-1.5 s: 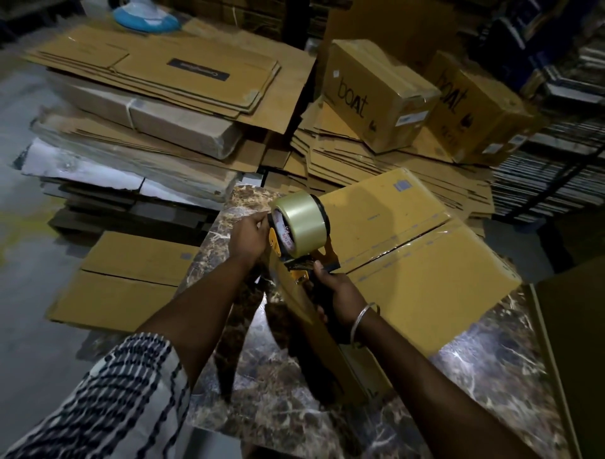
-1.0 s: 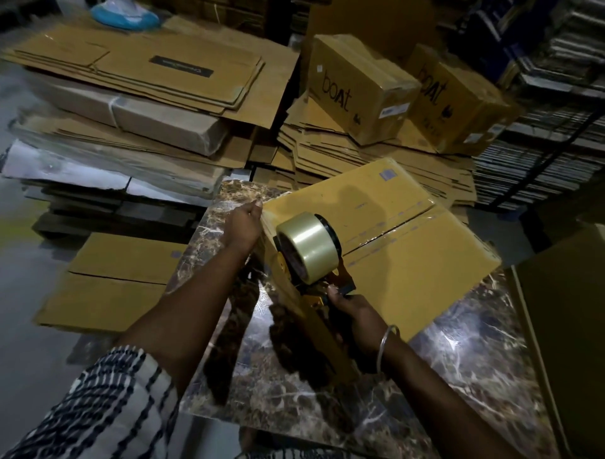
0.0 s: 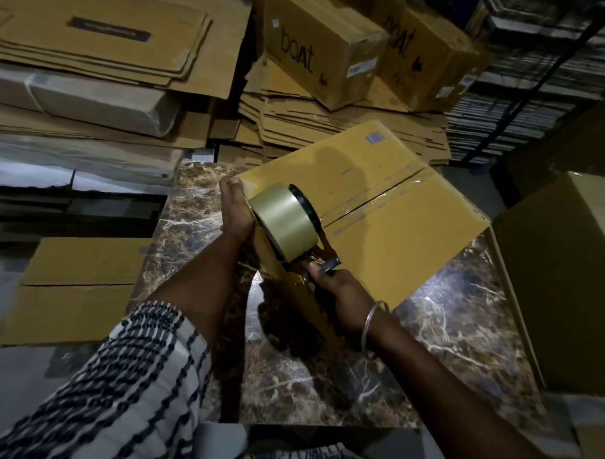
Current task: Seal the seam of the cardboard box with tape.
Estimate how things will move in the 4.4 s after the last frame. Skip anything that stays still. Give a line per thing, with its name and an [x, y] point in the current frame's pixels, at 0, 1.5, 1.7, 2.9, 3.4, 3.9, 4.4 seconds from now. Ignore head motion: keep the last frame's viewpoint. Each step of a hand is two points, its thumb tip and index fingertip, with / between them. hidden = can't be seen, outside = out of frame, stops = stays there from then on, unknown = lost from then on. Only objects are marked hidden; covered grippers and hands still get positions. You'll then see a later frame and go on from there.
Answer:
yellow-brown cardboard box with barcode: [359, 222] [363, 207] [362, 202] [366, 191] stops
orange and black tape dispenser with clear tape roll: [293, 241] [317, 241] [327, 262] [341, 260] [355, 282] [353, 289] [366, 324]
left hand: [236, 177]/[240, 179] [282, 220]/[279, 190] [280, 220]/[283, 191] [296, 222]/[307, 214] [323, 260]/[325, 242] [315, 251]/[326, 234] [314, 255]/[337, 237]
right hand: [307, 263]/[321, 297] [329, 257]/[325, 295] [342, 281]/[344, 320] [355, 280]/[354, 317] [372, 314]/[373, 349] [369, 321]/[376, 356] [383, 370]/[373, 346]

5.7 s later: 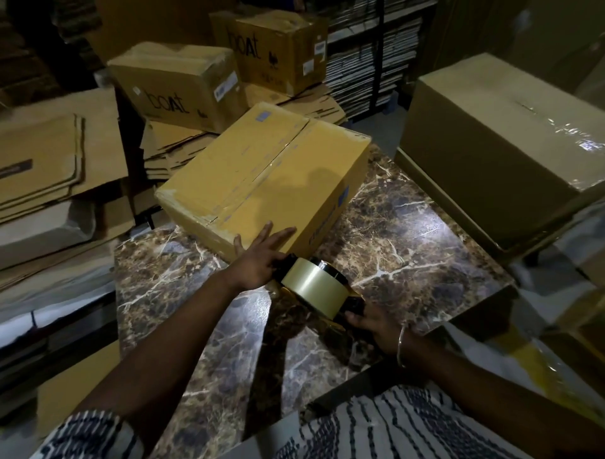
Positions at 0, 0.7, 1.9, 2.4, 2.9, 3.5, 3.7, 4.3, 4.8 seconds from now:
yellow-brown cardboard box with barcode: [268, 185] [267, 186] [271, 215] [274, 238] stops
orange and black tape dispenser with clear tape roll: [320, 293] [362, 276] [309, 218] [268, 224] [263, 230] [267, 207] [284, 187] [328, 158] [330, 162]
left hand: [278, 269]/[295, 267] [287, 272]/[291, 270] [280, 296]/[280, 255] [210, 308]/[224, 289] [177, 310]/[178, 293] [223, 236]/[255, 249] [250, 211]/[283, 222] [300, 192]/[318, 185] [294, 189]/[308, 192]
right hand: [342, 315]/[333, 304] [377, 294]/[374, 314] [329, 237]/[322, 246] [282, 238]/[287, 275] [276, 244]/[285, 278] [289, 222]/[293, 249] [308, 200]/[296, 220] [350, 167]/[333, 196] [352, 173]/[344, 202]

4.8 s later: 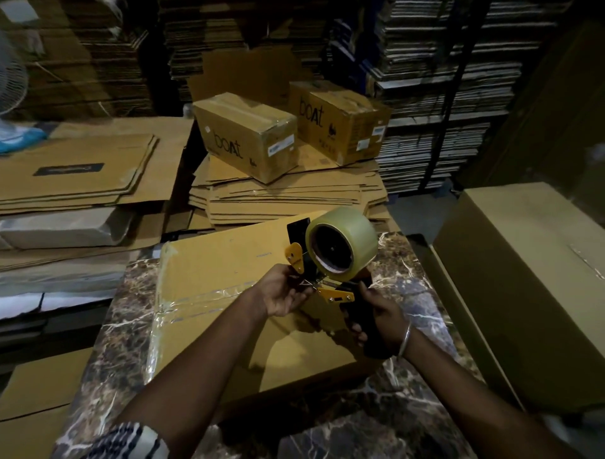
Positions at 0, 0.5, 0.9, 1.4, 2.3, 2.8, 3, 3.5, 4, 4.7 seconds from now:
yellow-brown cardboard box with barcode: [265, 308] [265, 308] [265, 308] [265, 308] [265, 308] [265, 308] [265, 308] [268, 298] [269, 294] [261, 290]
orange and black tape dispenser with clear tape roll: [337, 264] [342, 267] [352, 251] [362, 231] [360, 227] [356, 225] [354, 225] [379, 256] [384, 259] [377, 249]
left hand: [297, 275]/[307, 284] [300, 273]/[303, 279] [307, 244]/[311, 247] [325, 210]/[321, 212] [325, 207]/[318, 210] [324, 203]/[315, 216] [322, 207]/[315, 218] [326, 207]/[313, 218] [338, 232]/[333, 225] [325, 229]/[340, 227]
right hand: [355, 284]/[340, 309] [356, 285]/[349, 314] [360, 270]/[351, 298] [368, 244]/[354, 275] [363, 240]/[351, 267] [362, 235]/[354, 265] [362, 234]/[356, 265] [391, 272]/[384, 307] [395, 275]/[387, 312] [389, 262]/[385, 297]

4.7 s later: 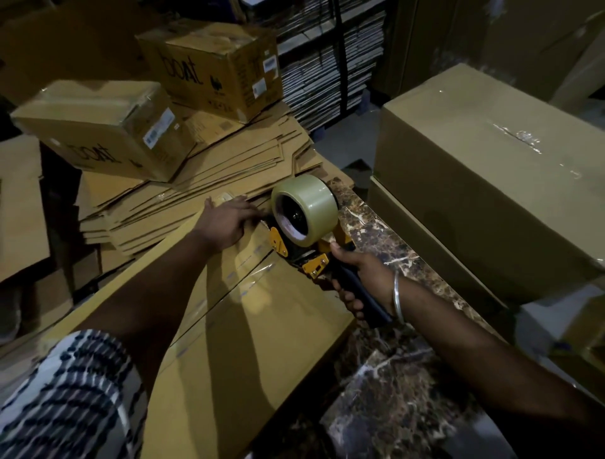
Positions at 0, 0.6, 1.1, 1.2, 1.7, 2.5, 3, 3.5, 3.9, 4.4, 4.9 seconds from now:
yellow-brown cardboard box with barcode: [203, 326] [202, 327] [198, 321] [198, 320] [190, 322] [174, 325] [176, 334] [168, 325] stops
orange and black tape dispenser with clear tape roll: [309, 234] [356, 270] [343, 260] [336, 256] [373, 289] [343, 277] [387, 312] [394, 328] [384, 333] [375, 323] [376, 312]
left hand: [247, 221]/[264, 210] [271, 234]/[280, 211] [287, 248]/[284, 236] [282, 244]/[279, 232] [281, 247]/[285, 238] [293, 267]/[295, 258] [303, 264]/[301, 259] [325, 291]/[321, 282] [322, 280]/[328, 274] [315, 280]/[328, 271] [319, 283]/[325, 274]
right hand: [329, 244]/[340, 288] [380, 287]/[389, 339] [365, 279]/[381, 324] [358, 273]/[371, 318] [395, 314]/[410, 355] [366, 294]/[390, 337] [411, 337]/[418, 366] [428, 366]/[419, 376] [406, 356]/[423, 392] [398, 352]/[386, 354] [399, 339]/[381, 337]

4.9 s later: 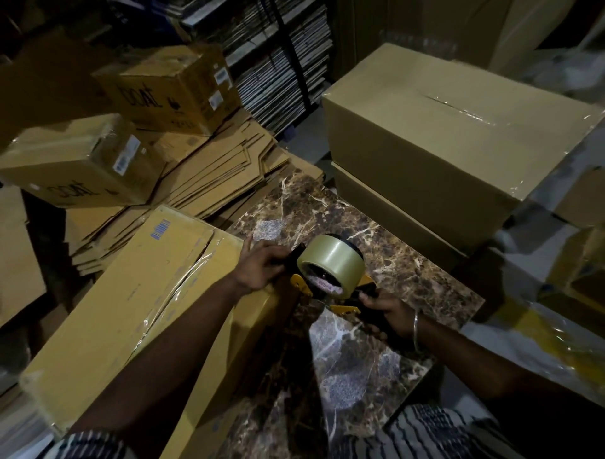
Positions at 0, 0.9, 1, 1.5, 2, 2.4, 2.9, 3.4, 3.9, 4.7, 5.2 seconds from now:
yellow-brown cardboard box with barcode: [163, 329] [165, 325] [165, 324] [166, 322] [169, 316] [169, 314] [169, 318] [168, 324] [171, 348] [161, 359] [165, 360]
orange and black tape dispenser with clear tape roll: [333, 277] [329, 288] [328, 291] [331, 286] [343, 265] [349, 251] [339, 253] stops
left hand: [285, 263]/[290, 255] [284, 261]/[293, 256] [285, 263]/[293, 258] [286, 260]/[292, 258] [295, 256]/[296, 262] [293, 256]/[288, 262] [295, 254]/[286, 252] [288, 257]/[296, 230] [292, 293]/[305, 248] [268, 290]/[237, 269] [259, 307]/[245, 283]
right hand: [355, 296]/[346, 300] [357, 304]/[350, 305] [354, 305]/[346, 300] [353, 301]/[347, 297] [362, 285]/[361, 300] [364, 269]/[370, 280] [351, 273]/[362, 257] [354, 280]/[371, 262] [321, 276]/[321, 263] [288, 274]/[277, 285] [252, 271]/[251, 261]

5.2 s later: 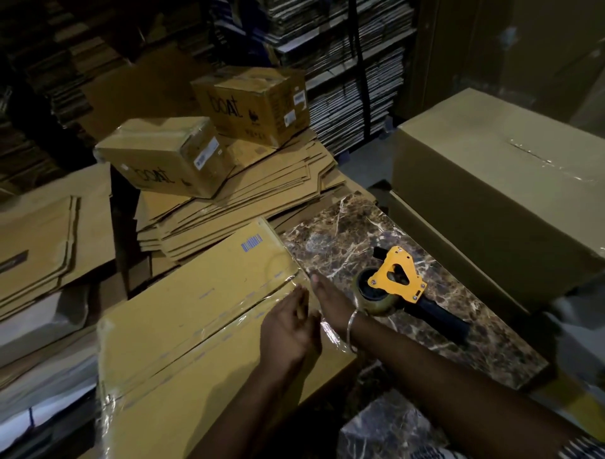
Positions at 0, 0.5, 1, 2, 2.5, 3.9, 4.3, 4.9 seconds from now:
yellow-brown cardboard box with barcode: [222, 341] [225, 332] [232, 320] [235, 320] [235, 324] [212, 364] stops
left hand: [316, 312]/[303, 287] [305, 286]/[304, 266] [294, 235]/[291, 241] [285, 228]/[270, 230] [279, 237]/[272, 231] [229, 369]/[220, 333] [238, 361]/[219, 326] [242, 347]/[232, 323]
right hand: [313, 277]/[310, 267] [303, 291]/[306, 267] [306, 294]/[306, 271] [304, 294]/[308, 271] [304, 294]/[307, 270] [296, 307]/[282, 275] [268, 327]/[274, 280] [271, 328]/[267, 293]

